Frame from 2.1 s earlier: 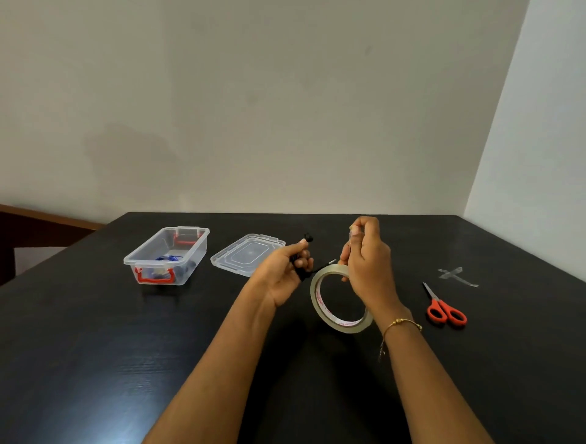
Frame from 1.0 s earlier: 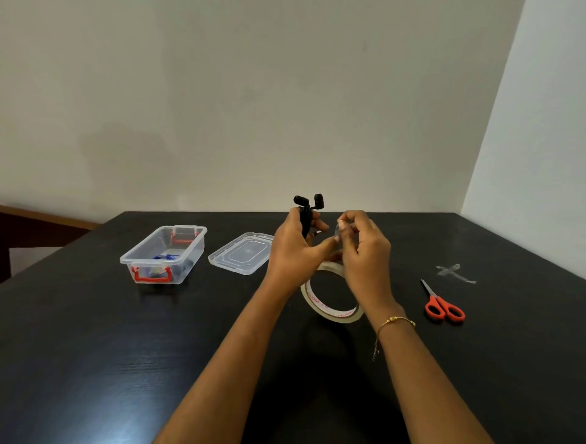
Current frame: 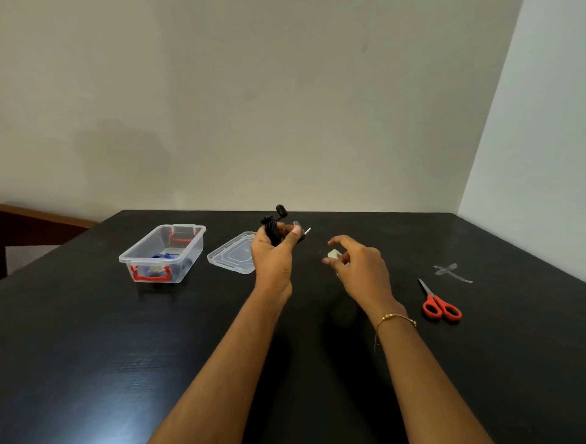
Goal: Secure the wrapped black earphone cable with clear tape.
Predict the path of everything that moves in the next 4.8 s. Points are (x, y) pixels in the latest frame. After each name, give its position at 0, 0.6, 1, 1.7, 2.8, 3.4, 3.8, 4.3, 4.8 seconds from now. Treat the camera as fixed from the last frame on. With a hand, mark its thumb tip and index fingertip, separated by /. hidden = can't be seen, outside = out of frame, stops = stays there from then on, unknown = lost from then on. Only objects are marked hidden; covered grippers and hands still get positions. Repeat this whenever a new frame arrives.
black coiled earphones: (274, 228) (270, 255) (271, 260) (266, 260) (271, 256) (270, 257) (265, 256) (241, 256) (254, 249)
roll of clear tape: (336, 257) (352, 285) (344, 291) stops
red-handled scissors: (437, 303) (437, 303) (424, 287) (418, 303) (320, 289) (316, 293) (314, 296) (391, 277) (407, 299)
short strip of clear tape: hidden (305, 268) (306, 276) (303, 275) (303, 269) (302, 270) (298, 266) (273, 259) (284, 257)
left hand: (298, 227)/(290, 222) (291, 254)/(284, 252) (292, 258)/(286, 256) (289, 258)/(276, 254) (295, 254)/(284, 250) (293, 254)/(282, 249) (288, 252)/(277, 250) (264, 246)/(251, 244) (278, 243)/(269, 239)
right hand: (324, 257)/(328, 235) (315, 289)/(321, 270) (407, 299)/(417, 297) (431, 311)/(433, 309) (327, 269)/(300, 299) (316, 274)/(300, 298) (310, 283)/(296, 304) (386, 280)/(389, 292) (347, 267)/(351, 261)

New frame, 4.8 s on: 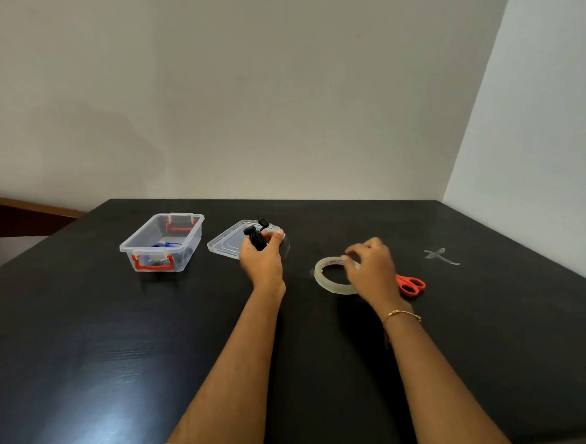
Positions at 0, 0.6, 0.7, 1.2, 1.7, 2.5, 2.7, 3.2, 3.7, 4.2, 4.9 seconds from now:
roll of clear tape: (339, 276) (345, 276) (346, 276) (349, 276) (348, 277) (347, 277) (348, 277) (349, 278) stops
right hand: (347, 253)/(349, 247) (307, 270)/(308, 262) (308, 274)/(309, 263) (309, 279)/(310, 262) (311, 279)/(310, 266) (307, 273)/(310, 264) (313, 280)/(311, 264) (312, 277)/(311, 262) (311, 281)/(312, 267) (314, 279)/(317, 265) (315, 275)/(316, 264)

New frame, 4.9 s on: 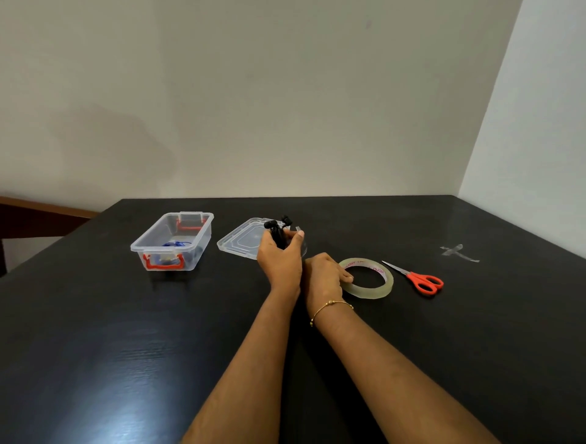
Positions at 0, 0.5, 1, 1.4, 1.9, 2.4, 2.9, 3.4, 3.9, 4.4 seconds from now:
black coiled earphones: (278, 234) (278, 235) (277, 232) (271, 233) (298, 206) (316, 216) (314, 216) (319, 216) (309, 217) (309, 219)
roll of clear tape: (365, 278) (366, 279) (366, 278) (349, 252) (326, 265) (332, 268) stops
left hand: (299, 230)/(293, 227) (298, 231)/(291, 228) (299, 230)/(290, 226) (289, 230)/(283, 227) (312, 209)/(299, 205) (324, 220)/(312, 216) (320, 221)/(308, 215) (325, 224)/(315, 219) (315, 222)/(304, 218) (317, 225)/(305, 219)
right hand: (327, 273)/(328, 262) (325, 283)/(327, 265) (329, 281)/(326, 262) (338, 267)/(328, 236) (321, 258)/(319, 239) (331, 254)/(330, 246) (328, 254)/(328, 234) (338, 244)/(334, 242) (338, 246)/(332, 248) (333, 260)/(322, 263)

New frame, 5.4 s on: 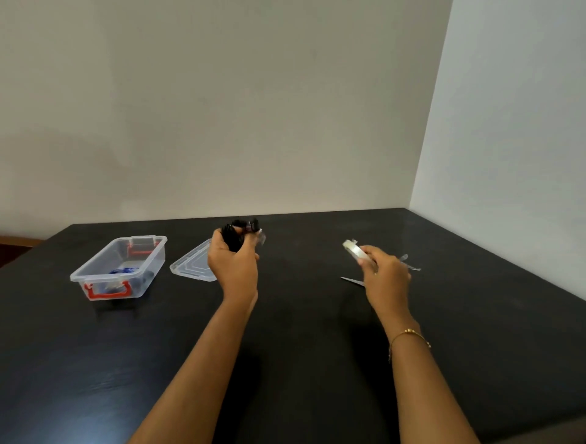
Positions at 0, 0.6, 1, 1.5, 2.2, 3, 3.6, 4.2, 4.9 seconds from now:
black coiled earphones: (236, 235) (265, 243) (267, 245) (249, 251) (280, 297) (290, 294) (306, 285) (317, 285) (284, 257)
roll of clear tape: (360, 255) (427, 276) (426, 281) stops
short strip of clear tape: (261, 237) (288, 252) (283, 254) (278, 256) (289, 248) (296, 252) (328, 245) (343, 250) (290, 263)
left hand: (254, 224)/(245, 224) (285, 241)/(277, 241) (276, 246)/(267, 245) (262, 240)/(263, 247) (294, 286)/(282, 302) (297, 292)/(301, 302) (313, 277)/(317, 273) (317, 283)/(320, 259) (278, 252)/(284, 244)
right hand: (361, 258)/(360, 246) (415, 283)/(411, 270) (282, 245)/(274, 264) (290, 264)/(284, 263) (286, 245)/(275, 253) (298, 253)/(291, 263) (328, 248)/(317, 251) (341, 250)/(331, 251) (288, 262)/(289, 267)

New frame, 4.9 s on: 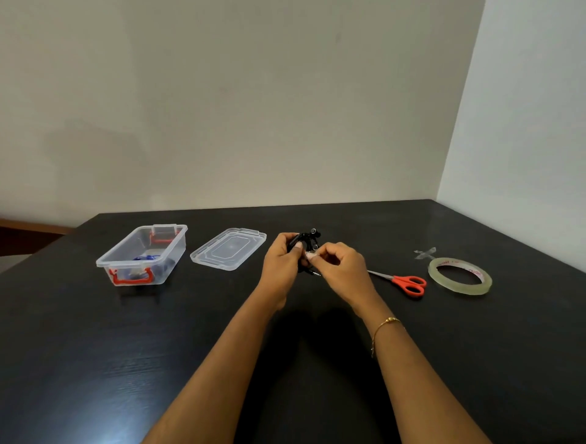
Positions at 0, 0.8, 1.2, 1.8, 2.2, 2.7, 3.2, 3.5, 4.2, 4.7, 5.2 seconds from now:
black coiled earphones: (305, 247) (321, 251) (325, 254) (316, 255) (312, 254) (313, 258) (312, 255) (308, 256) (294, 250) (294, 248) (299, 250)
short strip of clear tape: (310, 254) hidden hidden (315, 258) (316, 261) (318, 264) (320, 262) (316, 263) (296, 256) (298, 254) (302, 254)
left hand: (298, 242)/(305, 234) (315, 248)/(323, 242) (312, 254)/(327, 244) (311, 245)/(320, 242) (313, 245)/(322, 240) (315, 248)/(326, 242) (314, 247)/(325, 238) (309, 247)/(318, 240) (285, 248)/(292, 234) (288, 243)/(295, 237) (293, 245)/(298, 234)
right hand: (308, 253)/(310, 258) (321, 253)/(326, 270) (321, 256)/(323, 267) (313, 254)/(323, 262) (325, 263)/(312, 248) (322, 267)/(305, 264) (323, 264)/(314, 267) (317, 264)/(313, 268) (311, 255)/(300, 258) (306, 254)/(301, 254) (303, 257)/(300, 255)

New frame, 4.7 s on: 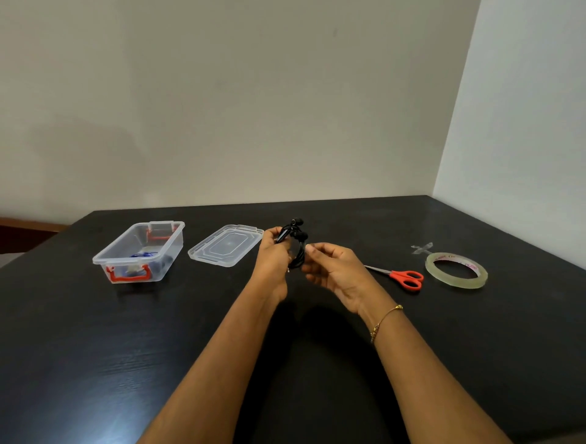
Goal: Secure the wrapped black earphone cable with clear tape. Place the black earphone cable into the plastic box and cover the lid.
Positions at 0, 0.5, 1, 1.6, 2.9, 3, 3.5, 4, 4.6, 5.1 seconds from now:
black coiled earphones: (293, 244) (298, 244) (291, 255) (166, 246) (84, 210) (97, 218) (176, 266) stops
short strip of clear tape: (297, 250) (301, 250) (275, 251) (243, 253) hidden hidden hidden hidden hidden hidden
clear plastic box with red latches: (141, 252) (141, 252) (141, 252) (141, 252) (141, 252) (141, 252) (144, 252) (220, 267) (213, 276) (213, 276)
clear plastic lid: (226, 245) (226, 245) (226, 245) (226, 245) (226, 245) (226, 242) (247, 227) (267, 217) (211, 233) (217, 244)
left hand: (287, 239)/(294, 232) (292, 241)/(296, 230) (305, 254)/(298, 246) (232, 252)/(233, 249) (155, 234)/(156, 222) (170, 224)/(170, 213) (188, 258)/(187, 240) (191, 250)/(195, 244) (150, 235)/(163, 223) (163, 243)/(171, 243)
right hand: (305, 249)/(300, 249) (301, 253)/(299, 250) (303, 261)/(305, 251) (268, 234)/(255, 243) (181, 222)/(187, 222) (197, 229)/(203, 230) (239, 242)/(238, 246) (303, 224)/(297, 225) (263, 234)/(257, 240) (267, 237)/(262, 244)

